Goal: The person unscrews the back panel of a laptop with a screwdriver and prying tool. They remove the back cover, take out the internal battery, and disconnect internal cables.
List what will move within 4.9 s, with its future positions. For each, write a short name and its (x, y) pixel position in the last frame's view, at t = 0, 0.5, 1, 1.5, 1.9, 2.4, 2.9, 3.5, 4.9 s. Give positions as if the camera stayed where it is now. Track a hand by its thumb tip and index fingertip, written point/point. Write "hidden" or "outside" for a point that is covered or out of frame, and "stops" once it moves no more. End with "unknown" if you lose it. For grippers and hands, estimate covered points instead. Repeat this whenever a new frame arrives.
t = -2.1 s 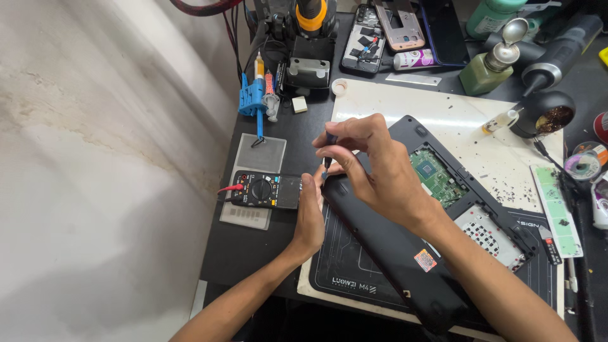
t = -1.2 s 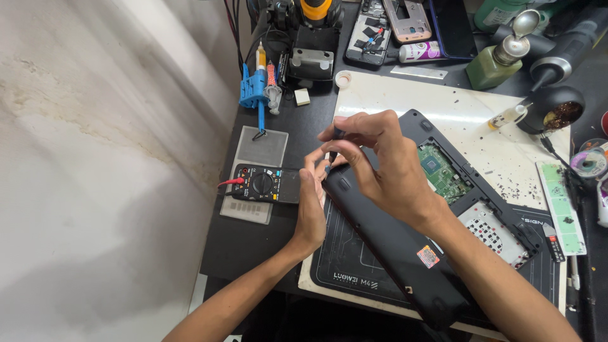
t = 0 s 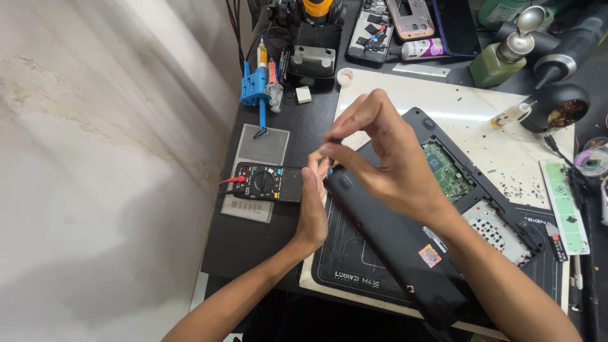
dark blue precision screwdriver: (333, 152) (335, 152) (329, 155) (330, 154) (326, 157) (358, 142) (446, 147) outside (552, 292)
left hand: (301, 168)/(326, 143) (303, 170)/(333, 146) (302, 169)/(335, 146) (301, 169)/(337, 150) (302, 170)/(339, 151) (319, 168)/(343, 159) (363, 188)/(363, 186) (438, 214)/(444, 205) (377, 158)/(376, 132)
right hand: (326, 150)/(337, 129) (324, 160)/(337, 134) (340, 154)/(336, 135) (333, 155)/(334, 134) (334, 170)/(330, 145) (377, 130)/(393, 95) (486, 127)/(527, 95) outside (550, 310)/(559, 273)

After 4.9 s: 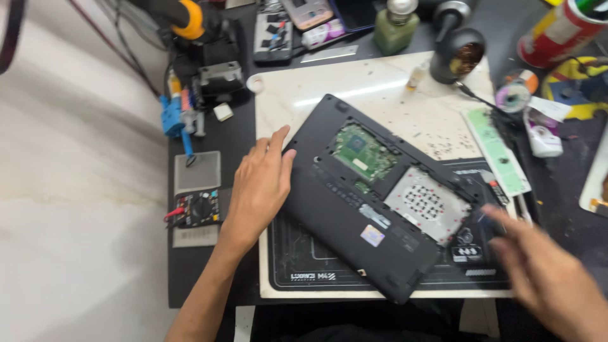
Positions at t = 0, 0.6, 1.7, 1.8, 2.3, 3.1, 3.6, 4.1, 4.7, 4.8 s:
black laptop: (372, 194) (374, 183) (367, 203) (364, 199) (352, 193) (351, 152) (363, 157) (363, 160) (359, 170) (359, 172)
dark blue precision screwdriver: (494, 233) (448, 265) (480, 285) (478, 283) (538, 261) (515, 190) (509, 186) (503, 198) (466, 206) (463, 204)
left hand: (290, 154)/(286, 129) (279, 126)/(282, 143) (271, 173)/(273, 168) (267, 168)/(269, 163) (262, 165)/(263, 160) (254, 147)/(264, 152) (254, 154)/(271, 156) (259, 152)/(271, 159) (292, 163)/(271, 147) (293, 168)/(268, 148)
right hand: (497, 250)/(496, 212) (434, 279)/(446, 235) (453, 290)/(476, 249) (459, 281)/(478, 242) (504, 252)/(497, 227) (478, 190)/(470, 179) (473, 186)/(470, 176) (465, 201)/(470, 191) (442, 205)/(458, 191) (440, 205)/(457, 190)

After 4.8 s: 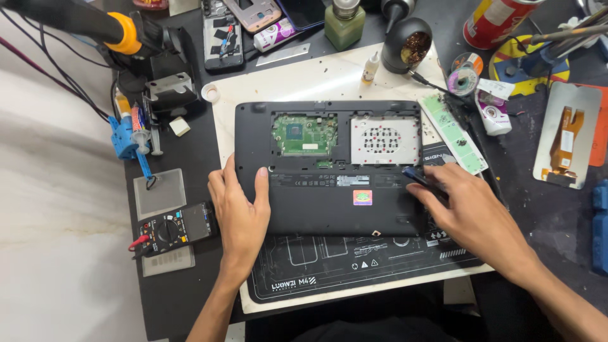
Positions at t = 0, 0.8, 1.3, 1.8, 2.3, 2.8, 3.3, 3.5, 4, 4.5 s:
dark blue precision screwdriver: (433, 188) (505, 215) (480, 229) (488, 240) (474, 227) (486, 238) (483, 246) (477, 235) (476, 229) (563, 203)
left hand: (263, 173)/(234, 155) (284, 191)/(253, 156) (411, 240)/(402, 226) (453, 248)/(492, 231) (479, 259)/(508, 233) (473, 256)/(484, 233) (486, 269)/(490, 240) (468, 262)/(482, 239) (413, 255)/(428, 221) (422, 197)/(426, 188)
right hand: (412, 192)/(426, 175) (512, 220)/(544, 192) (484, 238)/(540, 227) (473, 256)/(517, 240) (493, 242)/(518, 224) (484, 262)/(524, 244) (477, 272)/(514, 246) (493, 259)/(518, 241) (479, 251)/(504, 219) (594, 205)/outside

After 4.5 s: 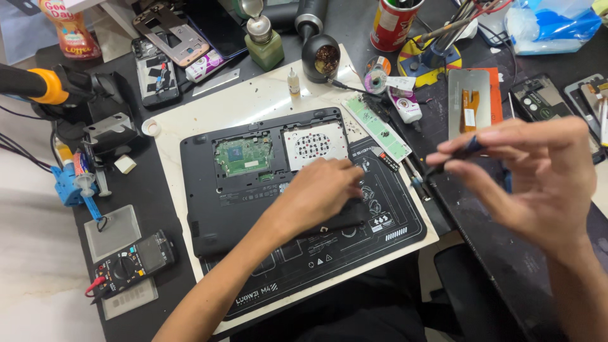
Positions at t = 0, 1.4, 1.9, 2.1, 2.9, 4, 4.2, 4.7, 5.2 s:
dark blue precision screwdriver: (437, 170) (425, 146) (330, 173) (228, 178) (127, 187) (110, 196) (110, 196) (118, 194) (147, 169)
left hand: (354, 189)/(357, 181) (351, 155)/(362, 129) (157, 194)/(173, 195) (142, 206)/(155, 188) (180, 205)/(163, 188) (186, 205)/(169, 188) (185, 206)/(167, 189) (183, 208)/(165, 188) (185, 204)/(170, 192)
right hand: (460, 167)/(494, 129) (429, 157)/(448, 114) (342, 167)/(346, 120) (247, 172)/(241, 128) (135, 183)/(116, 149) (121, 196)/(98, 179) (119, 186)/(96, 167) (128, 184)/(105, 162) (162, 146)/(146, 109)

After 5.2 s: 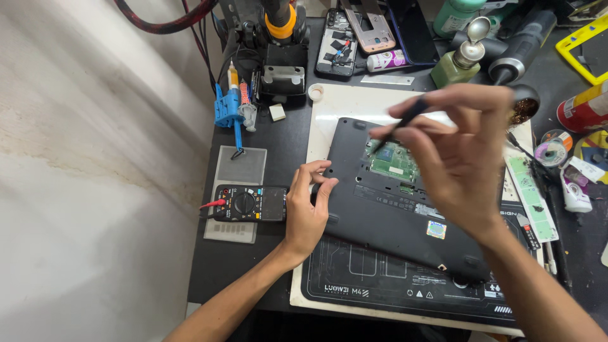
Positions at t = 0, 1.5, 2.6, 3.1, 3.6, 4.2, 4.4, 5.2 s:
black laptop: (413, 199) (413, 199) (413, 199) (413, 199) (413, 199) (406, 195) (419, 194) (449, 195)
dark blue precision screwdriver: (382, 143) (561, 256) (531, 259) (530, 250) (561, 240) (570, 225) outside outside
left hand: (333, 180)/(327, 163) (558, 206)/(561, 192) (382, 214)/(389, 211) (387, 215)/(389, 211) (388, 191)/(389, 185) (392, 137)/(393, 131) (394, 130)/(401, 122) (417, 145)/(436, 120)
right hand: (405, 130)/(434, 95) (554, 257)/(564, 236) (558, 257)/outside (535, 260)/outside (549, 237)/outside (558, 231)/(598, 185) outside outside

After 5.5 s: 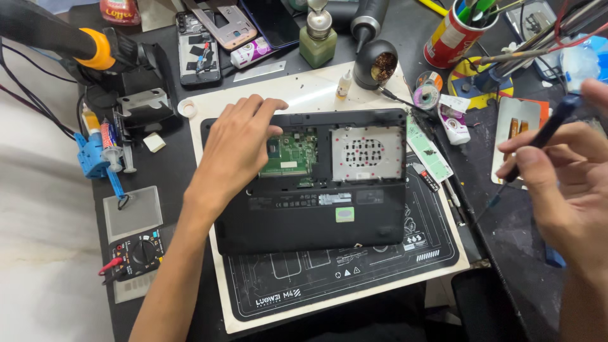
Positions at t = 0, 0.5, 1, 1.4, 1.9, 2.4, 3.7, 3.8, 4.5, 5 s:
dark blue precision screwdriver: (513, 174) (442, 183) (324, 232) (309, 248) (276, 259) (285, 251) (281, 255) (281, 249) (456, 212) (447, 214)
left hand: (273, 130)/(282, 107) (272, 132)/(280, 120) (295, 150)/(295, 132) (290, 234)/(304, 216) (286, 259)/(294, 244) (301, 257)/(301, 235) (297, 266)/(280, 233) (294, 276)/(279, 231) (318, 236)/(308, 227) (418, 161)/(434, 143)
right hand: (527, 149)/(565, 96) (474, 179)/(496, 151) (342, 229)/(371, 211) (314, 254)/(334, 234) (291, 270)/(288, 258) (299, 272)/(302, 245) (289, 266)/(292, 247) (299, 264)/(296, 244) (468, 186)/(499, 154) (444, 198)/(456, 177)

